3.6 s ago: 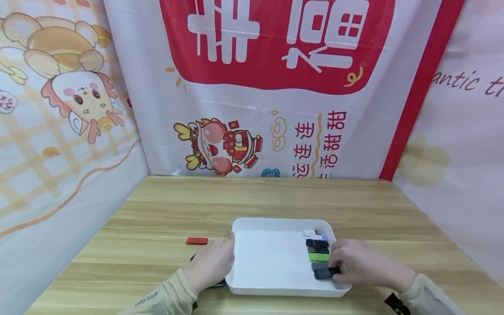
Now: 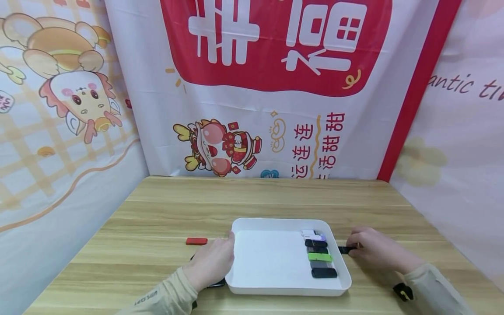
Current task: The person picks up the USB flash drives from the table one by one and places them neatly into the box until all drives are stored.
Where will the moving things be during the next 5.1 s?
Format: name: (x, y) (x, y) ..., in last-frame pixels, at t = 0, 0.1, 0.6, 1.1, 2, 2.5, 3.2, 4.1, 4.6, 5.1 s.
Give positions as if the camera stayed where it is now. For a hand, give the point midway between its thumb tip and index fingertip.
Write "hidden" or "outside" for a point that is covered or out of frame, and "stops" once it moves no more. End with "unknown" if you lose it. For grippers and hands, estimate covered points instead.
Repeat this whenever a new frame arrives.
black USB flash drive: (346, 249) (346, 249) (346, 249) (346, 249) (350, 242) (349, 236) (343, 236) (325, 259) (325, 278) (327, 279)
right hand: (344, 251) (344, 251) (345, 251) (346, 251) (349, 246) (349, 241) (341, 240) (323, 264) (323, 279) (325, 280)

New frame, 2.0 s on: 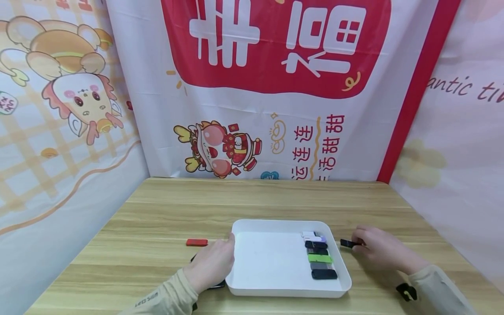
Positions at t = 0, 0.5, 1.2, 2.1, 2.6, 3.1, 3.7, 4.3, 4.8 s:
black USB flash drive: (350, 243) (349, 237) (343, 237) (325, 260) (325, 279) (327, 280) stops
right hand: (349, 247) (348, 242) (340, 241) (322, 265) (323, 280) (325, 281) (326, 280) (325, 244) (333, 253)

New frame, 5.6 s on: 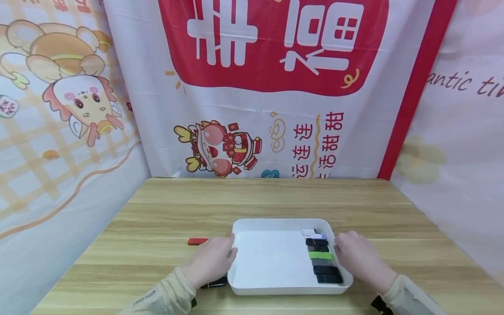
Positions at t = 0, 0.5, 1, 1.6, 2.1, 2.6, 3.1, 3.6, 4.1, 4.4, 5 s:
left hand: (231, 245) (203, 234) (194, 237) (187, 244) (187, 248) (187, 246) stops

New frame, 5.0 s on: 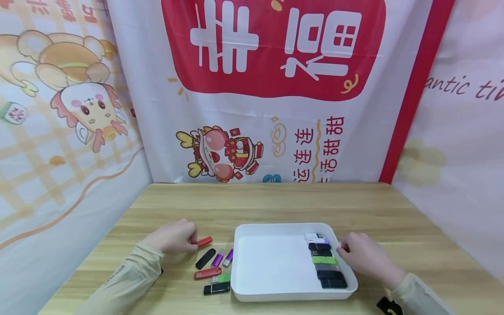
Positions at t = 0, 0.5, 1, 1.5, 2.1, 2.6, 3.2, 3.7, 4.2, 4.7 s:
red USB flash drive: (203, 242) (203, 237) (211, 226) (241, 224) (252, 234) (251, 237) stops
left hand: (191, 246) (190, 243) (199, 234) (227, 230) (241, 236) (241, 237) (239, 237) (240, 236) (219, 228) (200, 255)

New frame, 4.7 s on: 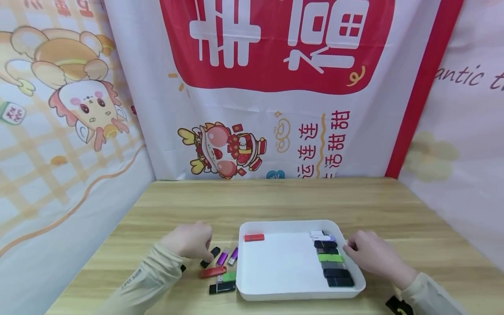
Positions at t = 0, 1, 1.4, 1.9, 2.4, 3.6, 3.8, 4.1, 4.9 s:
rounded black USB flash drive: (210, 256) (211, 255) (210, 256) (211, 255) (211, 255) (210, 254) (211, 253) (210, 249) (213, 241)

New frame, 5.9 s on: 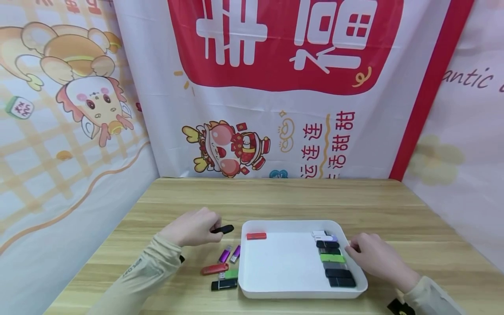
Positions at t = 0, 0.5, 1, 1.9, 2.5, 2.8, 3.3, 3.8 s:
rounded black USB flash drive: (223, 229) (231, 222) (253, 225) (258, 240) stops
left hand: (213, 235) (225, 228) (246, 231) (250, 240) (250, 238) (250, 238) (250, 237) (234, 230)

